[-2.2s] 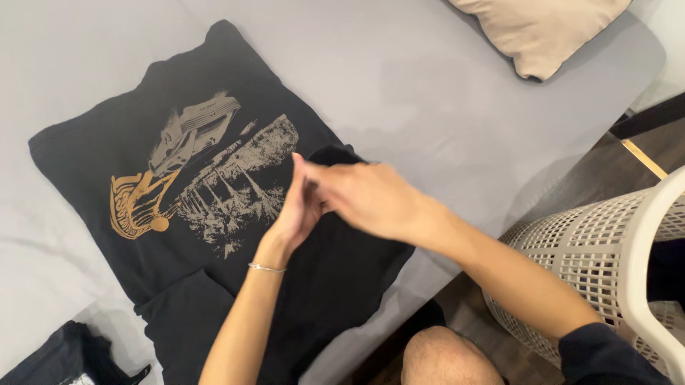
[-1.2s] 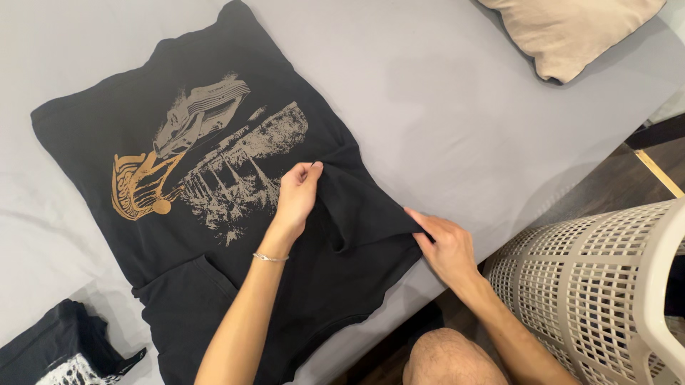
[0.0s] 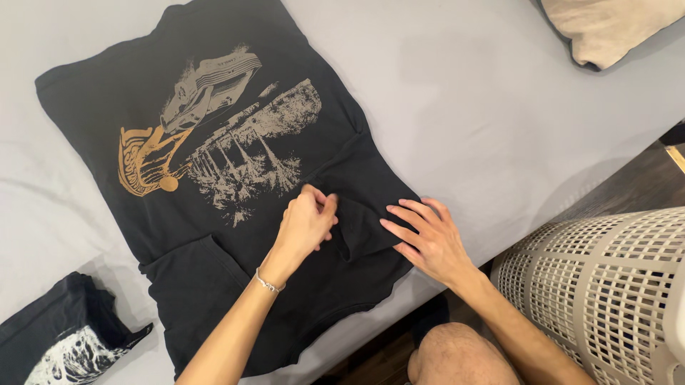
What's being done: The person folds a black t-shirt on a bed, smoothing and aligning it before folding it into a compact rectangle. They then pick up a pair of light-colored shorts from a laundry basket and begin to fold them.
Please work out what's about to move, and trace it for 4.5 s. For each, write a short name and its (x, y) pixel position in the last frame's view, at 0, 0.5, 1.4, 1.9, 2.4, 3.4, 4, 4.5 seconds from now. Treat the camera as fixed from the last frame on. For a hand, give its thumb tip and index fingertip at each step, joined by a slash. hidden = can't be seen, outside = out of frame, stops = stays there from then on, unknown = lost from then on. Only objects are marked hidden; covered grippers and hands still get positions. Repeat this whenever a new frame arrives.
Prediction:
black t-shirt with orange and gray beach print: (230, 184) (237, 188) (234, 199) (235, 200) (232, 205) (256, 187) (261, 177) (248, 170)
left hand: (342, 199)/(326, 206) (350, 212)/(327, 191) (390, 293)/(382, 274) (362, 282)/(369, 249) (362, 309)/(373, 293) (335, 179)/(322, 183) (332, 174)/(313, 168) (214, 216)/(188, 207)
right hand: (395, 247)/(382, 221) (379, 255)/(361, 230) (422, 249)/(425, 207) (394, 258)/(393, 246) (411, 270)/(409, 259) (363, 236)/(361, 203) (367, 238)/(353, 209) (322, 200)/(308, 170)

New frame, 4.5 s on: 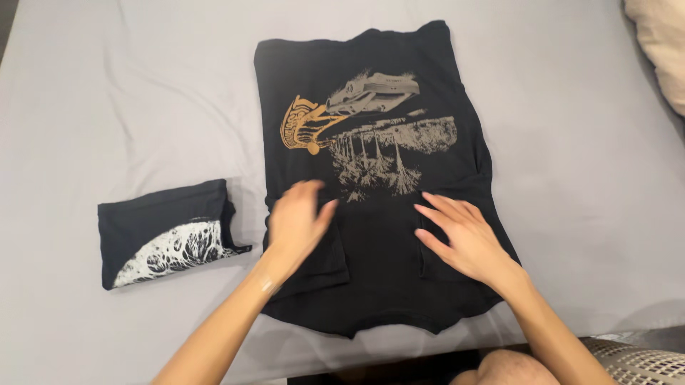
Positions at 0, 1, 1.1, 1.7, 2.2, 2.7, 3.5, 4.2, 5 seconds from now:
black t-shirt with orange and gray beach print: (375, 182) (392, 169) (391, 169) (388, 170) (405, 165) (405, 163) (408, 167) (396, 170) (399, 181)
left hand: (331, 202)/(316, 186) (304, 275)/(297, 265) (301, 273)/(294, 262) (303, 277)/(295, 263) (340, 298)/(339, 278) (349, 285)/(352, 268) (350, 286)/(354, 266) (324, 281)/(327, 252) (446, 288)/(429, 246)
right hand: (422, 235)/(421, 206) (279, 193)/(299, 159) (271, 201)/(298, 158) (279, 178)/(287, 141) (280, 110)/(291, 82) (288, 84)/(309, 66) (293, 99)/(306, 89) (316, 57)/(313, 62) (424, 64)/(435, 57)

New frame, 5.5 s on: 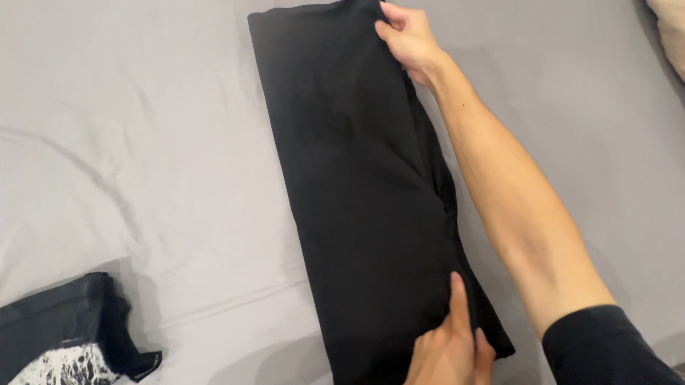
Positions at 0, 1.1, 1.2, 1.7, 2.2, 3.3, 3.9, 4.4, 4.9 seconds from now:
black t-shirt with orange and gray beach print: (362, 192) (386, 228) (388, 227) (393, 231) (392, 234) (392, 229) (390, 231) (387, 234) (392, 229)
left hand: (479, 345)/(445, 280) outside outside outside outside outside outside outside outside
right hand: (378, 26)/(366, 12) (435, 164)/(437, 176) (441, 158)/(440, 175) (444, 195)/(455, 185) (435, 212)/(446, 198) (433, 177)/(445, 175) (430, 179)/(442, 179) (459, 161)/(455, 173) (454, 173)/(463, 170)

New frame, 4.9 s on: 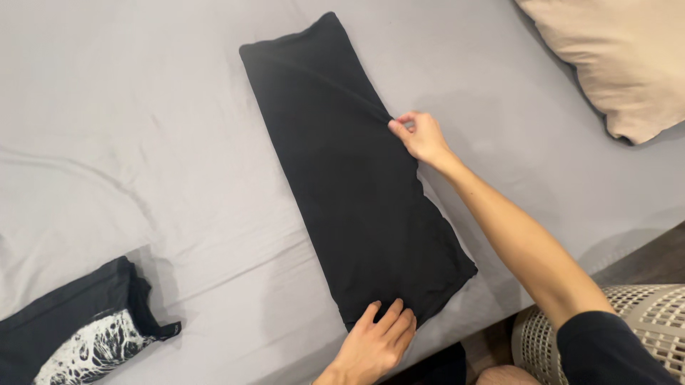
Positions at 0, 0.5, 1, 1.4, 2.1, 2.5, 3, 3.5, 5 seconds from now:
black t-shirt with orange and gray beach print: (349, 176) (347, 179) (347, 184) (353, 193) (341, 268) (325, 197) (330, 157) (318, 165) (324, 170)
left hand: (402, 337)/(409, 319) (388, 344)/(395, 318) (366, 355)/(383, 310) (354, 309)/(390, 291) outside (264, 187)/(269, 190) (264, 108)/(263, 109) (279, 231)/(256, 215) (267, 246)/(269, 248)
right hand: (389, 127)/(398, 125) (401, 179)/(405, 146) (453, 230)/(443, 208) (457, 262)/(441, 227) (439, 353)/(415, 334) (385, 175)/(382, 155) (357, 91)/(355, 92) (393, 198)/(397, 187) (414, 228)/(418, 232)

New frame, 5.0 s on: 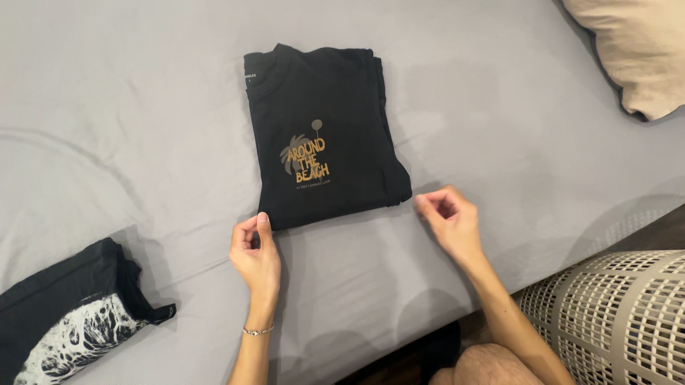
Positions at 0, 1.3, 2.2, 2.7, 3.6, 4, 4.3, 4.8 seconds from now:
black t-shirt with orange and gray beach print: (323, 139) (327, 139) (322, 143) (318, 129) (273, 98) (322, 210) (307, 199) (294, 192)
left hand: (264, 218)/(266, 221) (258, 208)/(259, 209) (271, 215)/(264, 221) (271, 136)/(250, 140) (229, 171)/(233, 153) (285, 257)/(267, 232) (255, 221)/(260, 221) (254, 191)/(236, 179)
right hand: (418, 199)/(421, 203) (408, 197)/(410, 187) (408, 195)/(421, 204) (352, 108)/(359, 116) (344, 111)/(342, 95) (391, 227)/(390, 199) (366, 169)/(366, 164) (333, 144)/(341, 151)

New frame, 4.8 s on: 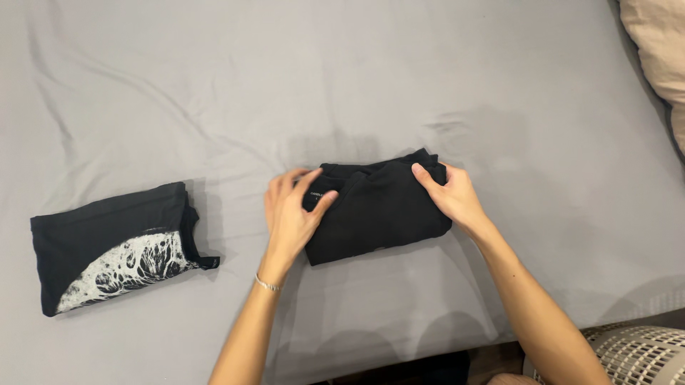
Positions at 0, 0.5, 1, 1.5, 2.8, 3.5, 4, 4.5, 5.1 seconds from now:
black t-shirt with orange and gray beach print: (377, 209) (377, 206) (376, 207) (309, 205) outside stops
left hand: (328, 190)/(315, 174) (306, 173)/(291, 167) (336, 205)/(315, 209) (240, 207)/(243, 202) (334, 279)/(323, 245) outside outside outside outside
right hand: (416, 166)/(418, 174) (422, 165)/(443, 166) (413, 187)/(432, 179) (353, 176)/(364, 164) (382, 275)/(382, 260) outside outside outside outside

